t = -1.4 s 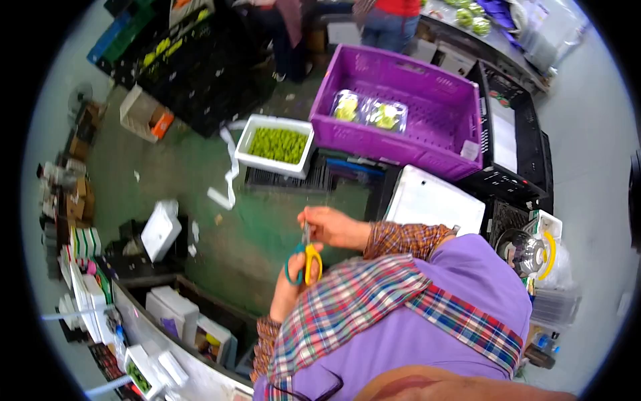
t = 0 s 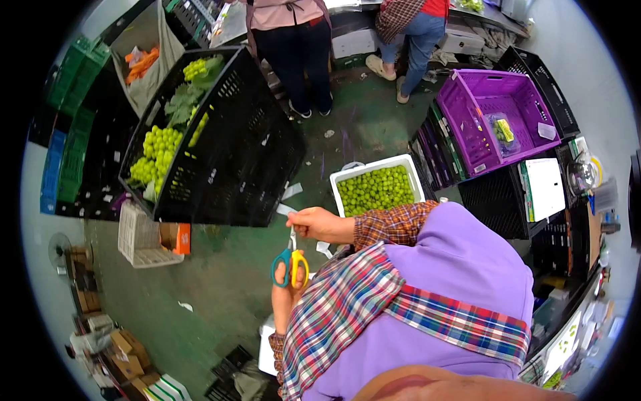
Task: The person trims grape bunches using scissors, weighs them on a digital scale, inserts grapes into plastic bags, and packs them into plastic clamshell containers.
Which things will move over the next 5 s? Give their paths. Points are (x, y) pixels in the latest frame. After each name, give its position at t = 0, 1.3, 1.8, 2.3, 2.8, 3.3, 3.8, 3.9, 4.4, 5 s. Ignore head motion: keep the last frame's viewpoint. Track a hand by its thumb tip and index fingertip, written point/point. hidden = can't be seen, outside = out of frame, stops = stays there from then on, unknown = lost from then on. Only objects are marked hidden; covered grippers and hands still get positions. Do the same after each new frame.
teal and yellow scissors: (291, 263) (381, 127) (441, 91) (458, 74) hidden hidden hidden hidden hidden hidden
left hand: (281, 262)/(301, 256) (322, 25)/(323, 23) (357, 4)/(356, 6) outside (314, 2)/(310, 3) outside outside outside outside outside
right hand: (290, 215)/(289, 227) (417, 103)/(408, 106) (440, 65)/(442, 73) (451, 63)/(456, 75) (460, 76)/(468, 83) (463, 83)/(469, 90) (459, 74)/(467, 81) (458, 74)/(466, 81) (462, 81)/(468, 87) (460, 76)/(466, 82)

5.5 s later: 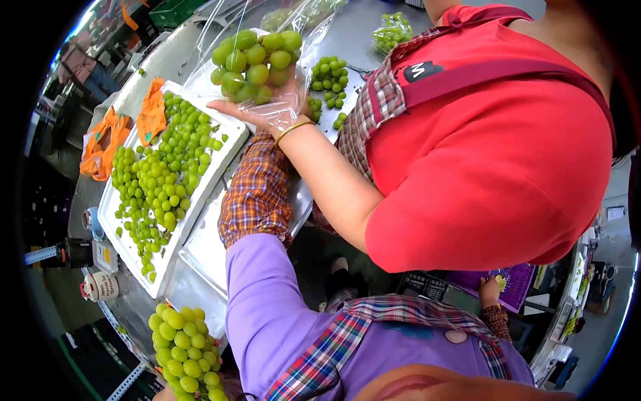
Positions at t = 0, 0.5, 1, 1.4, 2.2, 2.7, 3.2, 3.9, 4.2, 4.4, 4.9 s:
teal and yellow scissors: hidden hidden hidden hidden hidden (441, 387) (440, 399) outside outside outside (505, 386)
small green grape cluster: hidden hidden hidden (297, 115) (312, 306) (452, 365) (472, 358) (473, 372) (481, 400) outside (511, 361)
left hand: (304, 90)/(297, 76) (315, 97)/(309, 88) (238, 93)/(265, 52) (268, 79)/(292, 68) (313, 318)/(312, 282) (465, 368)/(467, 358) (481, 363)/(479, 361) (482, 374)/(482, 371) outside outside (517, 363)/(516, 360)
right hand: (482, 278)/(488, 280) (483, 276)/(489, 274) (482, 275)/(489, 276) (482, 275)/(488, 276) (482, 273)/(488, 273) (439, 367)/(437, 369) (407, 398)/(401, 399) (429, 394)/(425, 395) outside outside (514, 374)/(512, 373)

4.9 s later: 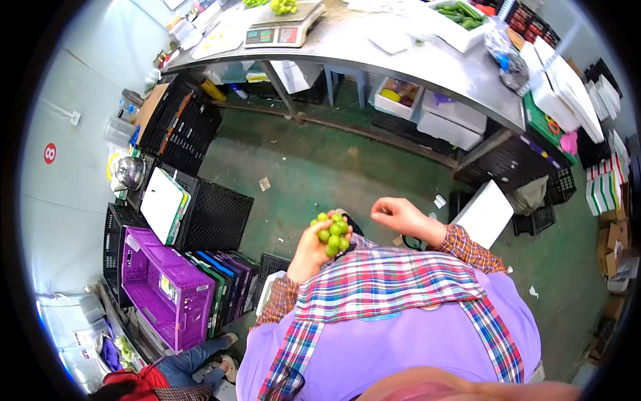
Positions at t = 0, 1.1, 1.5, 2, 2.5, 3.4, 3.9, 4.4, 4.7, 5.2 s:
teal and yellow scissors: (412, 240) (350, 44) (357, 50) (363, 51) (352, 27) (327, 19) (328, 28) (336, 26) (339, 25) (345, 20)
small green grape cluster: (332, 232) (333, 50) (351, 50) (355, 50) (345, 30) (339, 6) (339, 14) (344, 15) stops
left hand: (330, 223)/(333, 213) (331, 27)/(336, 31) (347, 23)/(351, 31) (346, 31)/(347, 31) (337, 12)/(338, 8) (288, 20)/(289, 21) (285, 35)/(289, 35) (283, 48)/(288, 48) (278, 57)/(282, 57) (272, 63)/(277, 64)
right hand: (375, 218)/(376, 216) (337, 27)/(340, 31) (356, 29)/(353, 38) (360, 30)/(363, 38) (344, 14)/(344, 19) outside/(329, 1) (328, 8)/(329, 11) (331, 11)/(334, 14) (331, 12)/(332, 13) (334, 6)/(335, 10)

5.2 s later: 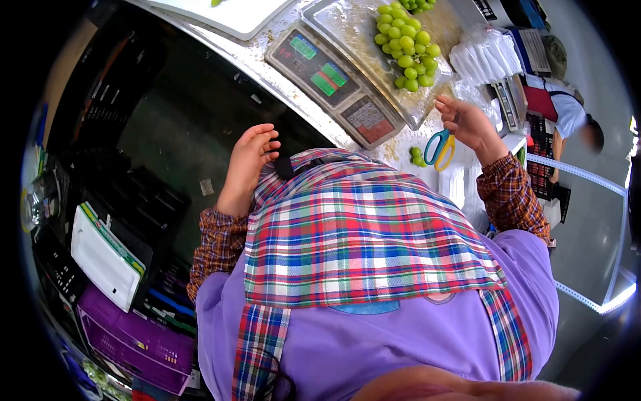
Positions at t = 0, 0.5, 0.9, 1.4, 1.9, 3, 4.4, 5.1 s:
teal and yellow scissors: (441, 146) (457, 132) (469, 124) (471, 109) (471, 112) (430, 153) (414, 103) (400, 107)
small green grape cluster: (417, 72) (417, 72) (416, 76) (416, 76) (420, 77) (459, 83) (397, 76) (399, 74)
left hand: (266, 132)/(272, 126) (284, 127)/(287, 121) (286, 128)/(290, 122) (290, 134)/(293, 130) (286, 133)/(289, 128) (438, 161)/(430, 147) (429, 91)/(422, 111) (415, 99)/(410, 113)
right hand: (447, 100)/(439, 99) (446, 90)/(447, 88) (432, 83)/(440, 80) (436, 84)/(438, 83) (434, 86)/(437, 84) (450, 98)/(441, 94) (408, 60)/(405, 56) (415, 58)/(411, 53)

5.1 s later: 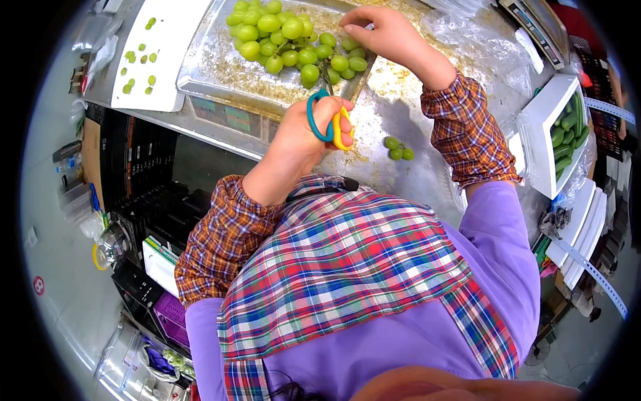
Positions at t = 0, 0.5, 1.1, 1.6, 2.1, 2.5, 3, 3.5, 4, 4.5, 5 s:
teal and yellow scissors: (330, 112) (303, 163) (276, 182) (268, 188) (261, 196) (252, 204) (250, 200) (265, 175) (267, 168) (281, 166) (333, 152)
small green grape cluster: (335, 59) (323, 65) (340, 60) (343, 58) (360, 54) (377, 35) (447, 95) (437, 117) (442, 118) (426, 108) (426, 108)
clear plastic clamshell container: (443, 183) (443, 183) (443, 183) (443, 183) (443, 183) (443, 183) (443, 183) (443, 183) (443, 183) (443, 183) (488, 157)
left hand: (340, 97)/(352, 107) (319, 149)/(334, 155) (280, 165)/(301, 164) (270, 169)/(292, 165) (262, 179)/(282, 171) (257, 183)/(279, 174) (257, 177)/(278, 171) (267, 161)/(283, 157) (275, 169)/(266, 160) (287, 172)/(281, 159) (327, 166)/(329, 144)
right hand: (348, 29)/(345, 22) (343, 65)/(327, 46) (364, 56)/(353, 44) (357, 50)/(357, 42) (368, 37)/(370, 31) (386, 19)/(389, 17) (459, 81)/(459, 83) (438, 102)/(443, 103) (447, 102)/(448, 99) (466, 181)/(477, 173) (460, 182)/(463, 180)

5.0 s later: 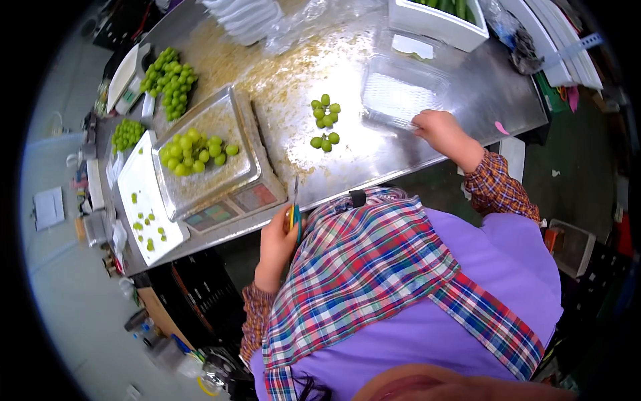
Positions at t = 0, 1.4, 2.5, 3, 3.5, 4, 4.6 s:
teal and yellow scissors: (294, 213) hidden (328, 179) hidden hidden hidden hidden
clear plastic clamshell container: (403, 93) (470, 104) (468, 104) (465, 100) (465, 100) hidden hidden
left hand: (302, 224)/(291, 207) (333, 156)/(324, 140) (385, 172)/(387, 159) (419, 257)/(417, 255) (421, 314)/(415, 313) (458, 340)/(454, 336) (491, 335)/(488, 329)
right hand: (419, 132)/(420, 128) (481, 137)/(482, 138) (498, 136)/(496, 130) (416, 270)/(420, 261) (403, 329)/(409, 325) (422, 360)/(423, 359) (410, 308)/(407, 304)

